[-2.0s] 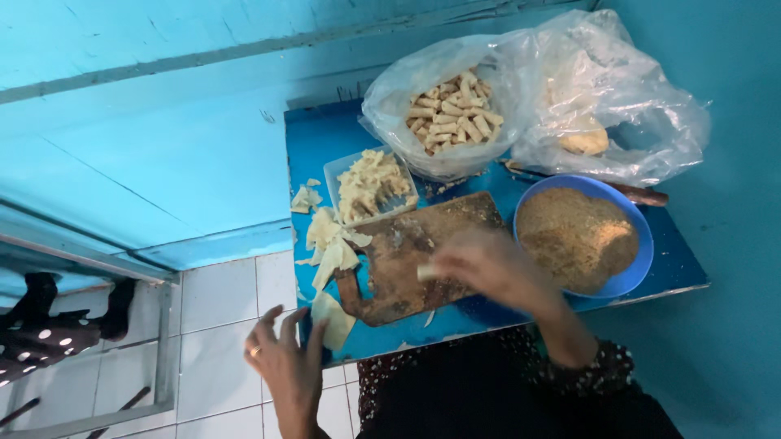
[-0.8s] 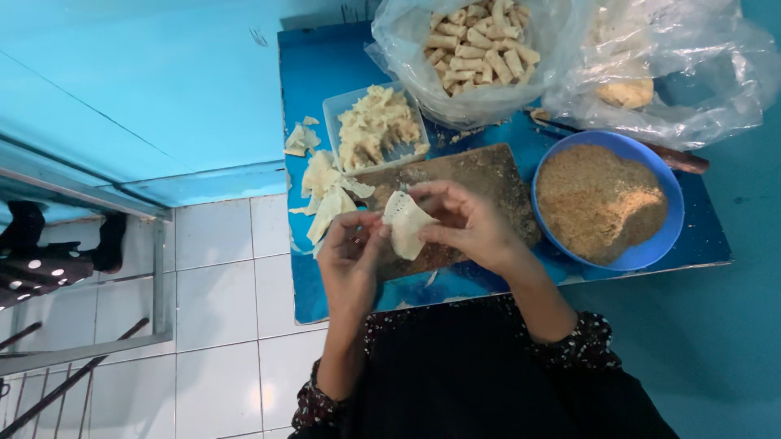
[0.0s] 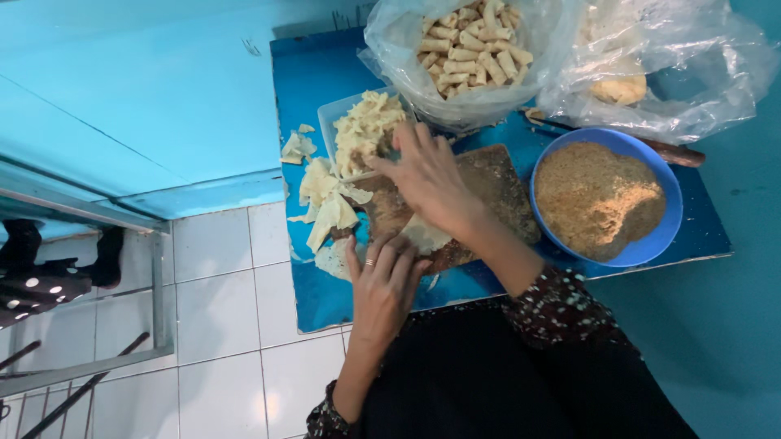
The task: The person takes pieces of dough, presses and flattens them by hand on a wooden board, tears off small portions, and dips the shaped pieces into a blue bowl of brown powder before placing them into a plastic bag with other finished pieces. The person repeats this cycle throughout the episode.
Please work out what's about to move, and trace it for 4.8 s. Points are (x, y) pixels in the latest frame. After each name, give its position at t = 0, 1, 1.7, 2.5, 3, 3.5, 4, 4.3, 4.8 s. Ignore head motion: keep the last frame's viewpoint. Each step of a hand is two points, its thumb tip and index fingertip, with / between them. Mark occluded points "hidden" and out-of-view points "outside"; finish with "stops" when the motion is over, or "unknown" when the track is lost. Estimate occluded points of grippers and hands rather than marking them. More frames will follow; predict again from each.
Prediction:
thin pale dough wrapper: (426, 234) (423, 244) (438, 242) (429, 226) (419, 215) (419, 204) (419, 214) stops
left hand: (425, 261)/(414, 249) (420, 275)/(412, 265) (407, 262)/(398, 257) (414, 246)/(407, 243) (413, 241)/(415, 227) (406, 235)/(410, 215) (409, 233)/(409, 223) (407, 234)/(405, 225) (413, 231)/(408, 225)
right hand: (395, 173)/(371, 161) (452, 247)/(431, 215) (566, 218)/(563, 200) (446, 231)/(454, 218) (437, 233)/(432, 223) (434, 236)/(427, 218) (429, 229)/(430, 222) stops

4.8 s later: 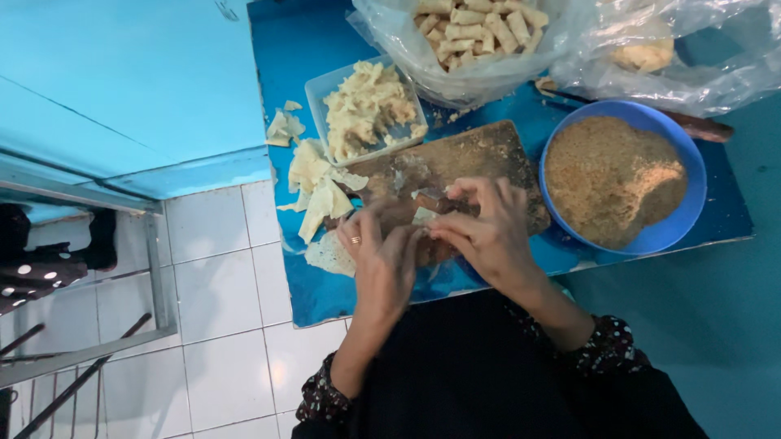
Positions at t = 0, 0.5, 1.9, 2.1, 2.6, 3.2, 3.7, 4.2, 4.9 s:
thin pale dough wrapper: (425, 219) (409, 226) hidden hidden hidden hidden hidden hidden hidden
thin translucent dough wrapper: (326, 255) (326, 255) (365, 259) (394, 260) (439, 282) (426, 278) (433, 277) (413, 257) (429, 255)
left hand: (419, 235)/(414, 228) (374, 257)/(383, 228) (355, 296)/(332, 282) (376, 287)/(352, 259) (419, 287)/(414, 259) (399, 278)/(395, 264) (416, 275)/(415, 255) (397, 271)/(395, 259) (400, 271)/(398, 260)
right hand: (435, 239)/(433, 224) (415, 221)/(420, 211) (404, 293)/(387, 214) (403, 277)/(388, 219) (430, 271)/(398, 210) (414, 174)/(412, 169) (399, 173)/(400, 158) (424, 259)/(399, 242) (574, 214)/(582, 198)

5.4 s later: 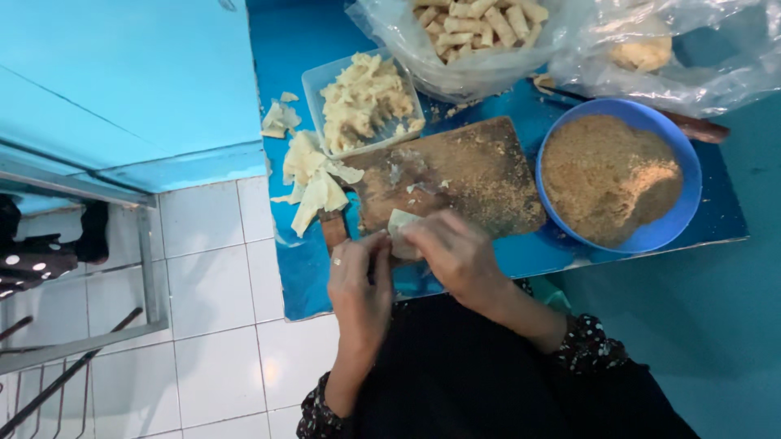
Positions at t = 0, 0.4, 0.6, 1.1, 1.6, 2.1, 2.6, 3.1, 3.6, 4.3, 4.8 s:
thin translucent dough wrapper: (404, 232) (412, 229) (403, 223) (398, 222) (396, 221) (399, 230) (394, 235) (381, 253) hidden hidden hidden
stack of dough wrappers: hidden hidden hidden hidden hidden hidden hidden hidden hidden (693, 36) (726, 30)
left hand: (384, 244)/(382, 236) (398, 242)/(394, 231) (399, 240)/(390, 233) (390, 240)/(389, 229) (395, 234)/(382, 229) (392, 243)/(387, 238) (393, 249)/(383, 242) (324, 277)/(303, 255) (359, 270)/(349, 251) (366, 218)/(359, 207) (348, 219)/(341, 208)
right hand: (415, 242)/(406, 227) (432, 230)/(442, 216) (420, 242)/(419, 227) (411, 255)/(405, 235) (410, 237)/(411, 228) (411, 243)/(416, 231) (405, 243)/(405, 232) (387, 248)/(399, 233) (537, 107)/(507, 52) (681, 11)/outside (766, 19)/(739, 25)

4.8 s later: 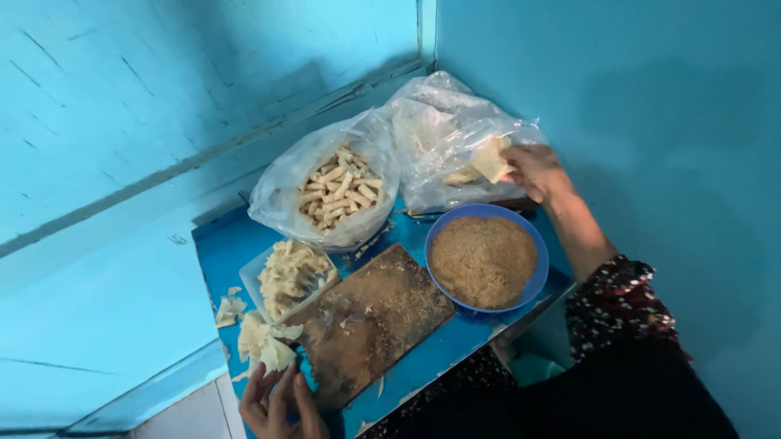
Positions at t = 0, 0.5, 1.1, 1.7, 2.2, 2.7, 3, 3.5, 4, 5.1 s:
stack of dough wrappers: (492, 160) (410, 316) (371, 338) (325, 360) (335, 360) (339, 366) (339, 368) (336, 373) (340, 365) (354, 363)
left hand: (298, 375)/(289, 368) (298, 387)/(291, 375) (268, 414)/(260, 404) (307, 382)/(317, 349) (346, 384)/(336, 371) (340, 383)/(339, 372) (340, 385)/(342, 377) (351, 392)/(338, 383) (338, 381)/(344, 375) (368, 380)/(357, 374)
right hand: (504, 150)/(498, 155) (416, 325)/(409, 301) (374, 335)/(373, 324) (344, 375)/(333, 357) (360, 369)/(357, 363) (360, 375)/(354, 360) (354, 370)/(349, 359) (364, 367)/(360, 362) (362, 370)/(357, 361) (378, 369)/(375, 361)

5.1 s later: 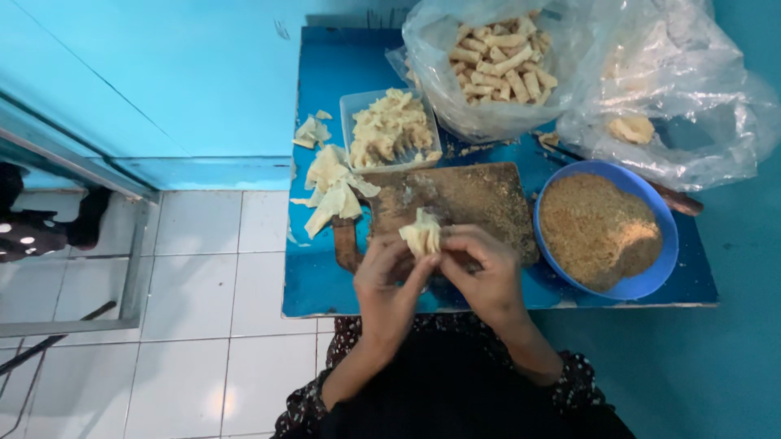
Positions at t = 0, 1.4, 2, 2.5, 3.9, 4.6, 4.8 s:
stack of dough wrappers: (421, 234) (357, 263) (389, 235) (365, 250) (363, 244) (354, 243) (362, 242)
thin dough wrapper sheet: hidden hidden hidden (444, 219) (413, 231) (404, 238) (412, 237)
left hand: (430, 259)/(421, 246) (334, 283)/(329, 276) (395, 258)/(380, 245) (350, 243)/(341, 240) (342, 243)/(340, 216) (332, 236)/(326, 211) (342, 239)/(338, 213)
right hand: (440, 255)/(441, 245) (423, 253)/(425, 218) (417, 242)/(414, 233) (450, 210)/(445, 202) (409, 250)/(413, 227) (417, 231)/(428, 222) (423, 230)/(434, 223)

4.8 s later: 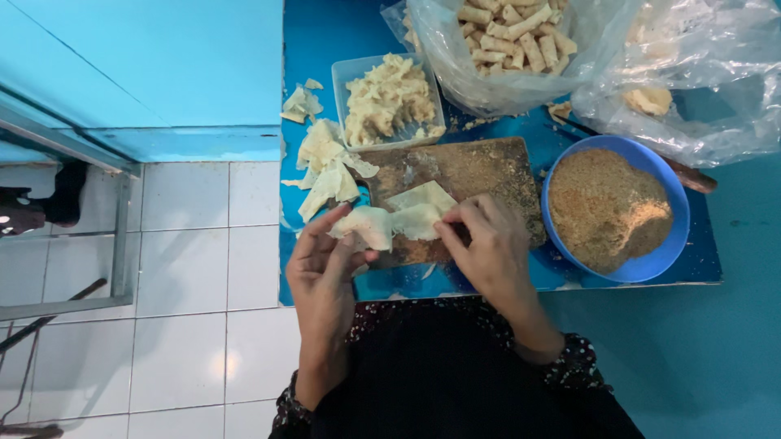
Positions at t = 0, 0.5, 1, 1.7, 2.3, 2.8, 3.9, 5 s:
stack of dough wrappers: (364, 227) (325, 247) stops
pale dough wrapper piece: hidden (422, 240) (400, 262) (425, 260) (423, 231) (398, 277) (452, 289) (438, 270)
left hand: (350, 238)/(344, 209) (407, 240)/(398, 214) (412, 246)/(416, 204) (412, 244)/(405, 220) (412, 240)/(410, 219) (384, 266)/(384, 242) (436, 286)/(422, 286) (422, 270)/(418, 265)
right hand: (436, 225)/(449, 219) (446, 241)/(452, 203) (474, 267)/(482, 237) (430, 271)/(437, 232) (442, 205)/(435, 174) (416, 159)/(414, 158) (469, 301)/(491, 247) (462, 271)/(452, 237)

